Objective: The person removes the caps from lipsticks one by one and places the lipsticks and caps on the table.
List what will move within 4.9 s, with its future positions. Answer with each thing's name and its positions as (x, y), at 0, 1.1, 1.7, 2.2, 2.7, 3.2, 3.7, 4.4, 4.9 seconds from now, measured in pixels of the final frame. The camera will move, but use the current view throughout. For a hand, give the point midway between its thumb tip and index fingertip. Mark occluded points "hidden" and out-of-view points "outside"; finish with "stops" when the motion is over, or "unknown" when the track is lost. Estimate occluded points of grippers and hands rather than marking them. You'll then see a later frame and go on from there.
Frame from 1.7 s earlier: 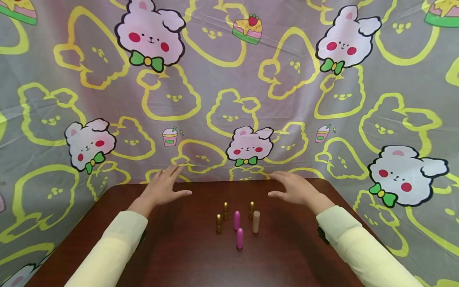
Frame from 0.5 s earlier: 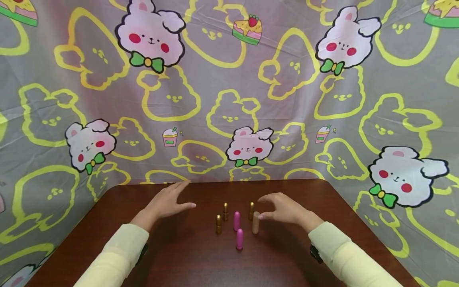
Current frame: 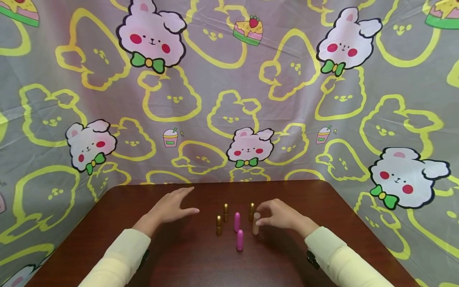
beige lipstick body: (255, 230) (255, 231) (252, 220) (245, 204) (240, 192) (236, 182) (230, 177) (223, 173) (223, 174)
beige lipstick cap: (257, 219) (256, 219) (257, 211) (254, 197) (250, 186) (246, 179) (242, 175) (236, 172) (237, 173)
left hand: (195, 199) (201, 202) (204, 199) (204, 192) (209, 189) (213, 183) (219, 180) (225, 175) (226, 175)
right hand: (256, 219) (255, 223) (255, 214) (253, 199) (251, 188) (250, 179) (245, 175) (238, 172) (238, 172)

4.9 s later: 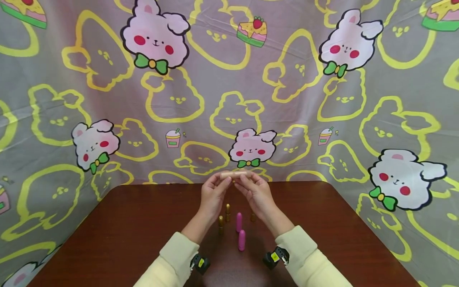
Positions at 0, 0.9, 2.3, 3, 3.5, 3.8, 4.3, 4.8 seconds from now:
beige lipstick body: (226, 175) (225, 176) (225, 177) (208, 173) (201, 175) (197, 176) (191, 175) (181, 176)
beige lipstick cap: (240, 175) (240, 176) (239, 176) (261, 171) (268, 172) (272, 171) (284, 171) (294, 172)
left hand: (229, 177) (229, 178) (229, 178) (205, 175) (199, 176) (195, 176) (188, 173) (180, 177)
right hand: (241, 174) (240, 175) (240, 175) (264, 169) (270, 171) (276, 170) (287, 169) (295, 171)

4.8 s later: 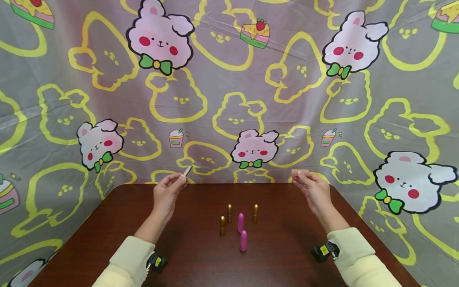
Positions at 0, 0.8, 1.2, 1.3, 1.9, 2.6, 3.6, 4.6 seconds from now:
beige lipstick body: (184, 175) (162, 180) (150, 183) (147, 185) (134, 193) (125, 203) (121, 213) (122, 219)
beige lipstick cap: (296, 173) (309, 180) (312, 184) (313, 185) (317, 191) (323, 202) (324, 214) (324, 213)
left hand: (182, 177) (162, 180) (150, 183) (147, 184) (133, 192) (123, 204) (118, 213) (118, 219)
right hand: (298, 172) (311, 177) (314, 183) (314, 185) (318, 192) (325, 209) (328, 216) (327, 219)

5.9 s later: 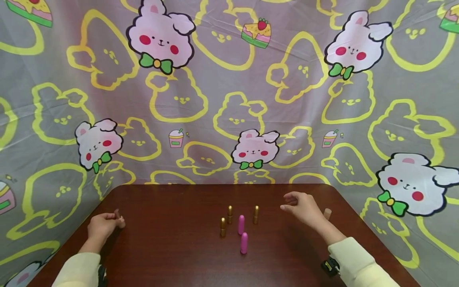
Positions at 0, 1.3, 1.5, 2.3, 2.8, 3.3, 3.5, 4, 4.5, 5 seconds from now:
pink lipstick body: (244, 249) (243, 249) (243, 249) (243, 245) (247, 230) (250, 208) (250, 203) (246, 194) (243, 186) (239, 182)
pink lipstick cap: (245, 238) (244, 238) (244, 238) (245, 235) (251, 220) (260, 200) (261, 196) (259, 189) (257, 183) (253, 181)
left hand: (116, 220) (116, 220) (116, 220) (116, 219) (113, 206) (129, 185) (144, 180) (176, 178) (199, 180) (218, 181)
right hand: (282, 203) (241, 241) (242, 241) (242, 238) (249, 223) (258, 203) (259, 198) (257, 190) (256, 184) (253, 181)

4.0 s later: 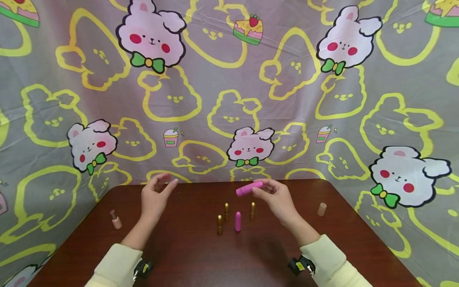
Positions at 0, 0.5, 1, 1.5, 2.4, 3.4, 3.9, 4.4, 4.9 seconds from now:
pink lipstick body: (242, 191) (239, 183) (234, 180) (229, 179) (226, 181) (224, 183) (222, 183) (210, 180) (202, 182)
pink lipstick cap: (255, 186) (252, 180) (249, 178) (244, 178) (240, 180) (239, 182) (242, 180) (255, 177) (262, 177)
left hand: (172, 178) (194, 179) (213, 179) (228, 181) (228, 182) (226, 184) (220, 183) (207, 181) (199, 183)
right hand: (253, 187) (251, 181) (248, 178) (242, 178) (238, 180) (236, 183) (240, 180) (252, 178) (259, 178)

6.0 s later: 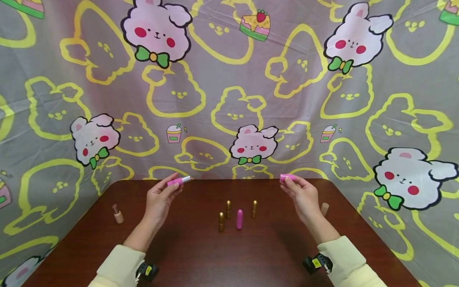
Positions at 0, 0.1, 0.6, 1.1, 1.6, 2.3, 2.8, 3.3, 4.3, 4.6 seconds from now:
pink lipstick body: (177, 182) (174, 183) (157, 183) (140, 185) (121, 190) (102, 192) (96, 203) (96, 211) (102, 219) (103, 221)
pink lipstick cap: (288, 178) (290, 177) (306, 176) (322, 178) (337, 184) (344, 197) (343, 204) (340, 207) (335, 213) (335, 212)
left hand: (178, 178) (175, 179) (157, 181) (142, 184) (122, 186) (103, 189) (95, 201) (96, 208) (99, 218) (100, 221)
right hand: (285, 177) (288, 177) (304, 176) (322, 178) (336, 185) (344, 200) (344, 208) (340, 212) (335, 218) (335, 219)

